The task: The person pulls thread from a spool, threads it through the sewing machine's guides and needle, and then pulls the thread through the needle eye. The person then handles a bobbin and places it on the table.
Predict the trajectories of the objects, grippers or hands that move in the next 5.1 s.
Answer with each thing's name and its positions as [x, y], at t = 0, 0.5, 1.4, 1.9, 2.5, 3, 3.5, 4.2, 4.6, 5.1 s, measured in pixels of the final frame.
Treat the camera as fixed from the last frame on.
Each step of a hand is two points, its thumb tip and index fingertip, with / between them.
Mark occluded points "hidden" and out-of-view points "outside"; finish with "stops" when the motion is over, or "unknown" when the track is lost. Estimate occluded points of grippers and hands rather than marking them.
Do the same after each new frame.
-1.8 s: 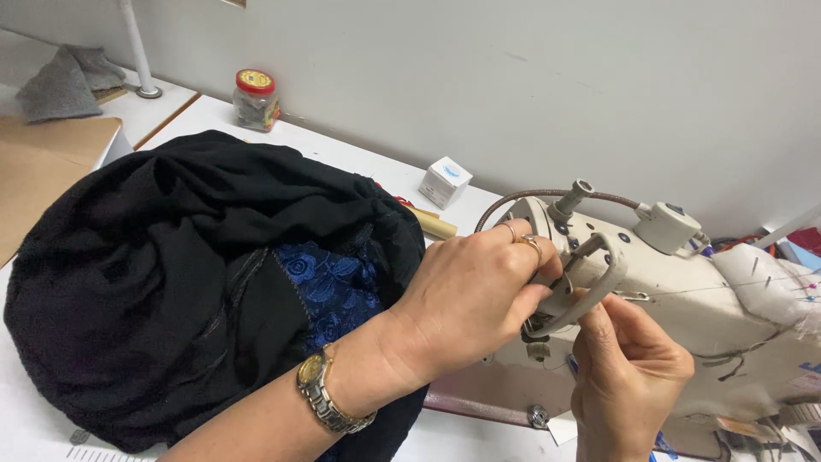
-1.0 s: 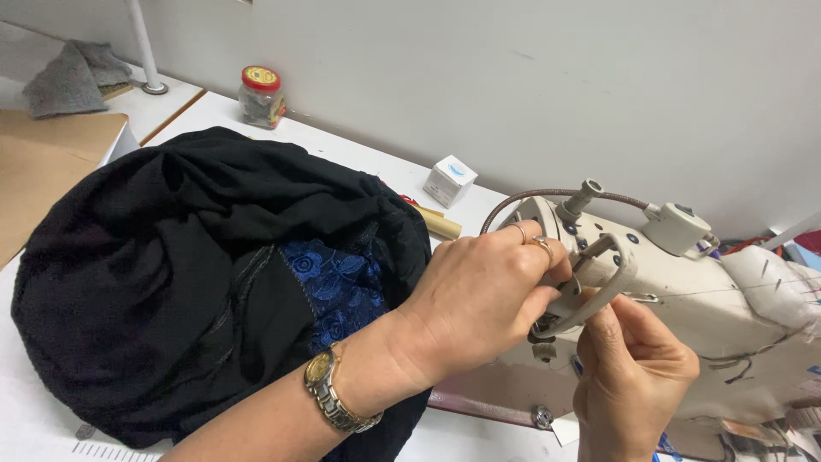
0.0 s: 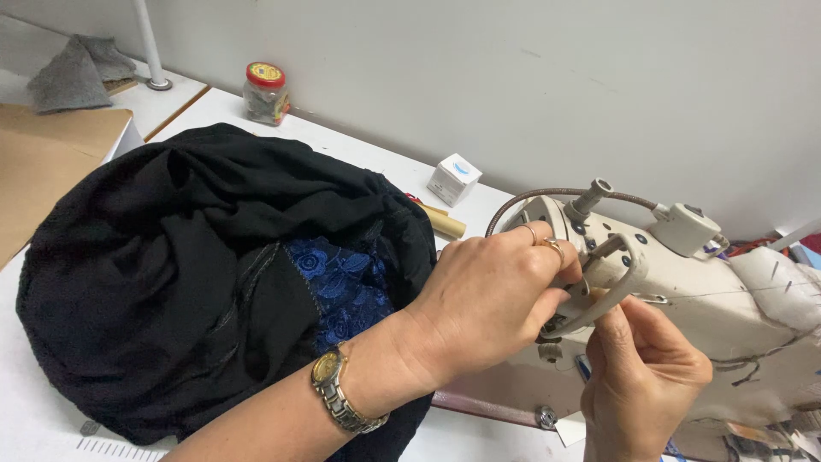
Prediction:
thin dark sewing thread: [594, 287] [593, 287] [593, 288] [593, 288] [592, 290] [592, 290] [592, 290] [592, 293] [609, 303] [609, 385]
left hand: [556, 291]/[568, 279] [555, 290]/[568, 278] [556, 291]/[571, 280] [560, 293]/[571, 281] [559, 292]/[571, 279] [561, 293]/[572, 281] [559, 295]/[572, 283] [556, 288]/[569, 269] [597, 290]/[579, 286] [582, 428]/[555, 443]
right hand: [607, 295]/[606, 293] [609, 294]/[600, 307] [611, 296]/[605, 296] [611, 297]/[604, 292] [611, 292]/[601, 297] [614, 298]/[611, 296] [607, 294]/[603, 293] [602, 297]/[596, 296] [602, 296]/[600, 338] [615, 388]/[635, 358]

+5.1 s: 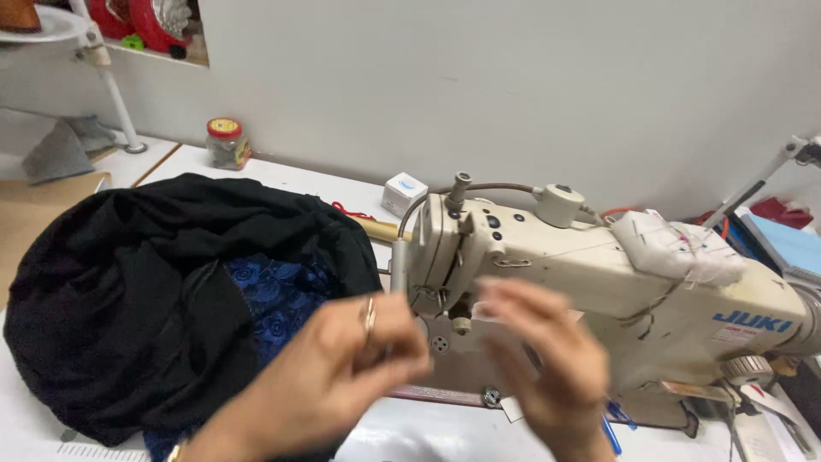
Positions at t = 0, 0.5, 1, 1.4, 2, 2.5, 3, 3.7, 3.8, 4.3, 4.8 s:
thin dark sewing thread: [439, 321] [437, 374] [430, 327] [435, 316] [434, 313] [448, 318] [445, 311] [455, 305] stops
metal bobbin with dark thread: hidden hidden hidden hidden hidden hidden [381, 363] [383, 394] [389, 405] [438, 422] [449, 431]
left hand: [432, 362]/[411, 377] [412, 461]/[406, 461] [426, 361]/[446, 341] [416, 308]/[429, 324] [423, 312]/[413, 348] [440, 317]/[431, 362] [361, 307]/[387, 331] [387, 336]/[414, 337] [387, 339]/[419, 343] [412, 350]/[453, 354] [438, 356]/[466, 362]
right hand: [484, 337]/[486, 306] [452, 415]/[440, 406] [395, 453]/[422, 436] [497, 432]/[486, 431] [516, 406]/[506, 408] [529, 417]/[523, 419] [482, 337]/[478, 344] [493, 450]/[484, 453] [513, 460]/outside [477, 433]/[465, 414] [467, 437]/[460, 415]

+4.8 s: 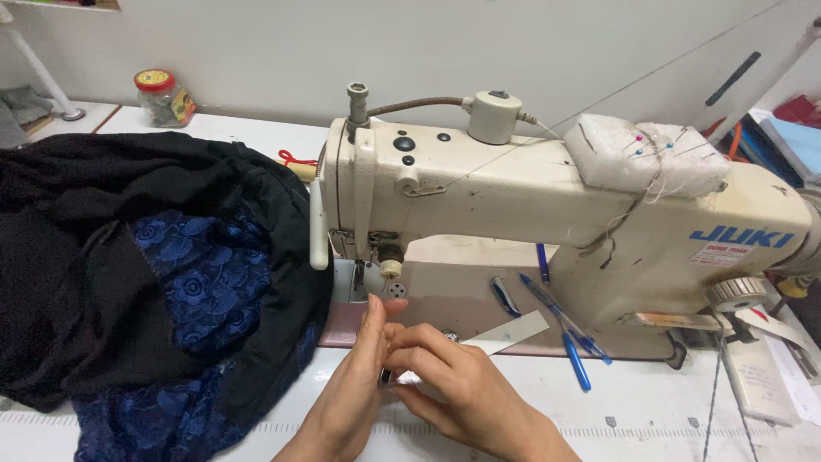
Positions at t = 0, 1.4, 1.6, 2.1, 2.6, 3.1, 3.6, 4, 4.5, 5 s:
metal bobbin with dark thread: [385, 377] hidden [480, 326] [515, 320] [467, 360] [446, 348] [421, 350] [420, 356] [436, 349] [426, 364]
silver bobbin case: [450, 336] [450, 336] [446, 336] [438, 334] [456, 348] [445, 347] [420, 349] [418, 355] [435, 347] [424, 363]
left hand: [368, 303]/[410, 307] [444, 340]/[459, 315] [470, 337]/[484, 315] [448, 340]/[440, 325] [448, 353]/[457, 332] [448, 374]/[452, 336] [425, 355]/[439, 328] [426, 367]/[429, 313] [443, 371]/[435, 323] [445, 380]/[442, 339]
right hand: [397, 383]/[383, 363] [501, 315]/[492, 306] [477, 340]/[475, 331] [513, 331]/[517, 327] [462, 368]/[485, 366] [444, 358]/[463, 365] [444, 335]/[449, 347] [436, 337]/[467, 356] [445, 313]/[466, 333] [450, 313]/[467, 329]

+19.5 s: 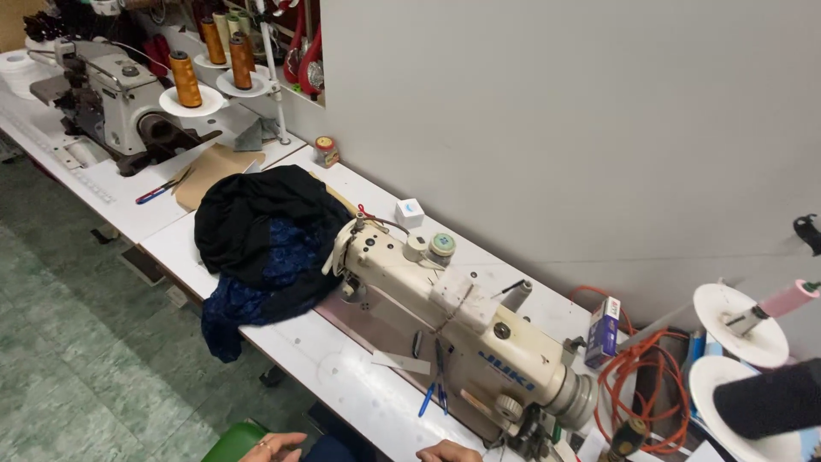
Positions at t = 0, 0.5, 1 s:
left hand: [300, 444]/[308, 434] [319, 352]/[324, 343] [323, 311]/[329, 288]
right hand: [422, 451]/[414, 451] [361, 353]/[358, 347] [354, 307]/[361, 304]

